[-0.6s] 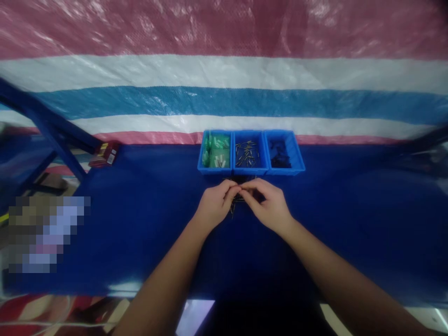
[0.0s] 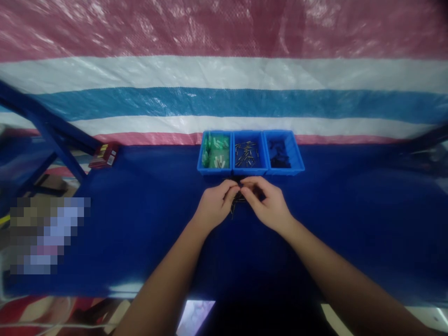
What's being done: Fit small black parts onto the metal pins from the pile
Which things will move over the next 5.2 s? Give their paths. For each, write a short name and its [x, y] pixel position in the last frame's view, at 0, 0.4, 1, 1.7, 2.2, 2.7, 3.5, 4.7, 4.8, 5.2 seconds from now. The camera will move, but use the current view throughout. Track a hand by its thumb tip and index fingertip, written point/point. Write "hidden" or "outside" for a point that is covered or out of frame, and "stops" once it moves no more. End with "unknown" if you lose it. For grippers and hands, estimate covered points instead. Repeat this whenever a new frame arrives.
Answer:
thin metal pin with black part: [242, 186] [242, 189] [241, 187] [253, 183] [268, 208] [268, 208] [247, 190] stops
left hand: [236, 190]/[238, 190] [238, 190]/[238, 195] [236, 189]/[237, 191] [235, 187]/[233, 199] [237, 188]/[235, 198] [237, 188]/[235, 198] [242, 196]/[245, 189] [238, 191]/[239, 189] stops
right hand: [243, 190]/[241, 186] [244, 191]/[241, 194] [243, 191]/[241, 191] [252, 176]/[252, 182] [276, 165]/[274, 164] [261, 204]/[267, 198] [248, 193]/[252, 192] [245, 191]/[246, 186] stops

